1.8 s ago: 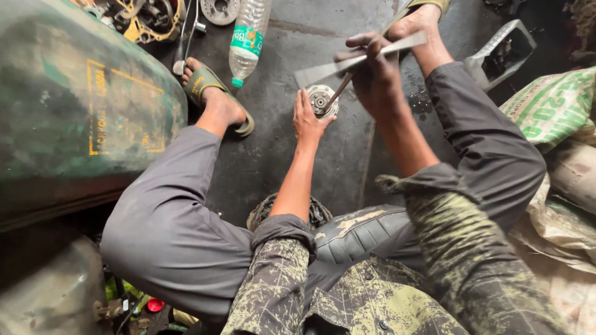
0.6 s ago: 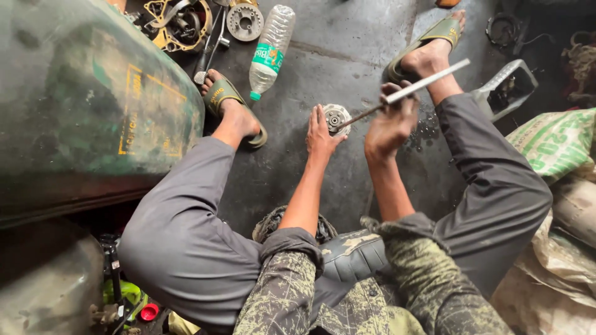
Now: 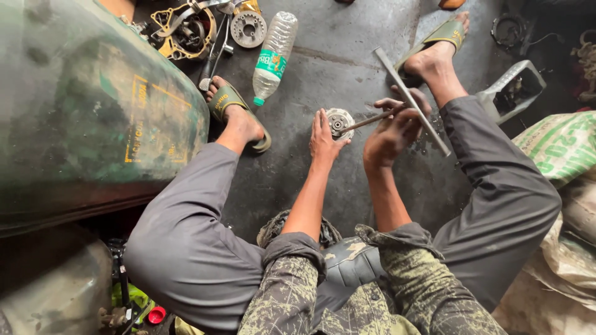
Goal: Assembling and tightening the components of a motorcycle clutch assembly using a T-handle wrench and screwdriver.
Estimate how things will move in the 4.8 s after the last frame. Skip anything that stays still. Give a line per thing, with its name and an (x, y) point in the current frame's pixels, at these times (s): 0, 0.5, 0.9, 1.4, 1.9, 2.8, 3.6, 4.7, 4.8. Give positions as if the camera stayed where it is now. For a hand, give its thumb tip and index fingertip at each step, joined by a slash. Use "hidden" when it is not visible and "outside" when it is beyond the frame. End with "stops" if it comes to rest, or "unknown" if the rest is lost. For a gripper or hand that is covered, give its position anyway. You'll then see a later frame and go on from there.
metal T-handle wrench: (389, 113) (397, 114) (387, 107) (366, 90) (378, 107) (389, 92) (377, 76) (345, 69) (343, 71)
right hand: (419, 106)/(410, 92) (449, 92)/(417, 94) (427, 81)/(405, 87) (393, 94)/(383, 77) (400, 84)/(381, 73) (434, 54)/(408, 72) (397, 41)/(387, 68) (339, 60)/(338, 63) (339, 62)/(336, 63)

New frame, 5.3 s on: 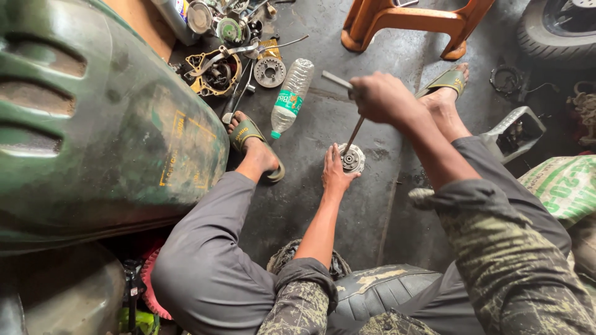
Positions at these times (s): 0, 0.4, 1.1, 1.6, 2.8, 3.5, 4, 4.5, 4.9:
metal T-handle wrench: (364, 112) (360, 124) (371, 119) (371, 111) (368, 122) (382, 119) (362, 133) (307, 206) (307, 206)
left hand: (359, 175)/(335, 143) (358, 176)/(333, 143) (358, 174)/(333, 142) (361, 177)/(335, 144) (360, 178)/(345, 150) (360, 178)/(346, 149) (363, 180)/(347, 150) (359, 178)/(342, 151) (360, 175)/(342, 147)
right hand: (358, 97)/(359, 97) (338, 115)/(345, 115) (385, 92)/(377, 96) (377, 83)/(369, 85) (359, 101)/(343, 99) (405, 83)/(384, 80) (366, 136)/(400, 96) (277, 199)/(262, 183) (304, 187)/(298, 183)

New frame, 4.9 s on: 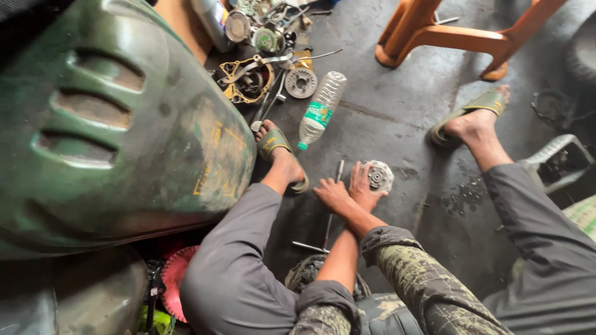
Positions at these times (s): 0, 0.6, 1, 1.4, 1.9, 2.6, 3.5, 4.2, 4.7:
metal T-handle wrench: (330, 221) (316, 210) (338, 185) (444, 197) (469, 170) (422, 146) (401, 145) (415, 148) (425, 148)
left hand: (387, 194)/(370, 164) (385, 192)/(371, 162) (381, 184)/(358, 160) (382, 195)/(367, 164) (382, 192)/(369, 160) stops
right hand: (326, 200)/(320, 195) (320, 197)/(310, 193) (355, 179)/(356, 172) (410, 194)/(414, 191) (523, 166)/(491, 160) (448, 123)/(427, 133) (402, 130)/(397, 136) (416, 143)/(439, 111) (454, 134)/(440, 125)

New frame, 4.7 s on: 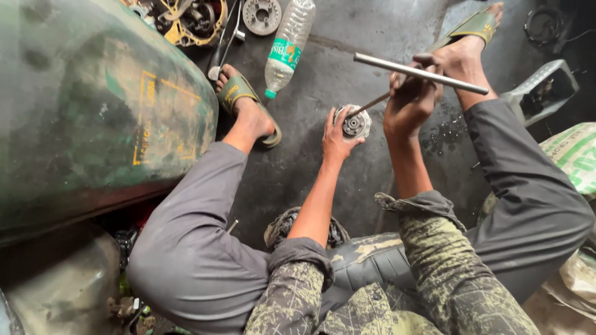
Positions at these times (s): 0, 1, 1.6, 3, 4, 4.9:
metal T-handle wrench: (399, 88) (404, 84) (408, 113) (382, 115) (393, 118) (406, 121)
right hand: (434, 69)/(419, 60) (442, 56)/(416, 62) (451, 99)/(425, 96) (373, 115)/(367, 111) (435, 114)/(411, 102) (436, 98)/(410, 105)

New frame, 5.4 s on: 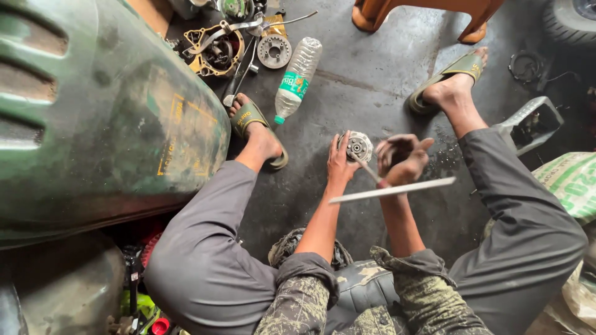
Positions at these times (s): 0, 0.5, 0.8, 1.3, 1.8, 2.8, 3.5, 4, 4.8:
metal T-handle wrench: (380, 181) (345, 204) (360, 210) (360, 210) (381, 184) (408, 162) (373, 124) (378, 126) (410, 179)
right hand: (429, 145)/(395, 141) (347, 223)/(338, 209) (356, 212)/(364, 200) (359, 209)/(372, 210) (377, 190)/(378, 191) (414, 162)/(414, 155) (352, 113)/(377, 117) (383, 120)/(365, 111) (421, 150)/(412, 159)

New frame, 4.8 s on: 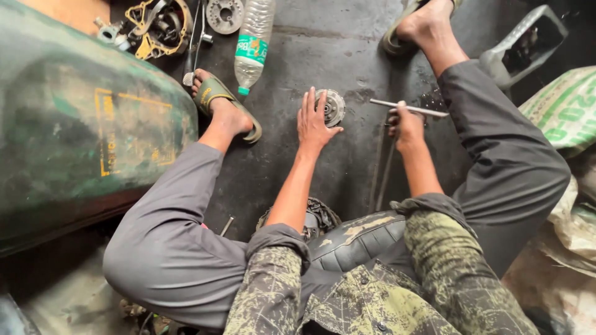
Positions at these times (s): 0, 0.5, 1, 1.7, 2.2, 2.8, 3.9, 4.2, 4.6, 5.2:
metal T-handle wrench: (394, 135) (414, 135) (367, 145) stops
round metal clutch assembly: (328, 108) (332, 98) (331, 100) (321, 112) (377, 113) (427, 136) (444, 163) (433, 162) (422, 160) (452, 166)
left hand: (341, 130)/(324, 89) (344, 119)/(341, 80) (349, 117)/(335, 79) (283, 118)/(306, 118) (343, 91)/(373, 78) (401, 138)/(408, 77) (428, 185)/(430, 108) (409, 187)/(422, 108) (388, 179)/(407, 101) (430, 197)/(427, 114)
right hand: (403, 101)/(394, 113) (393, 118)/(401, 125) (366, 115)/(367, 117) (319, 135)/(327, 89) (372, 153)/(382, 88) (468, 149)/(457, 87) (503, 163)/(487, 117) (486, 166)/(475, 127) (470, 157)/(472, 126) (505, 157)/(496, 136)

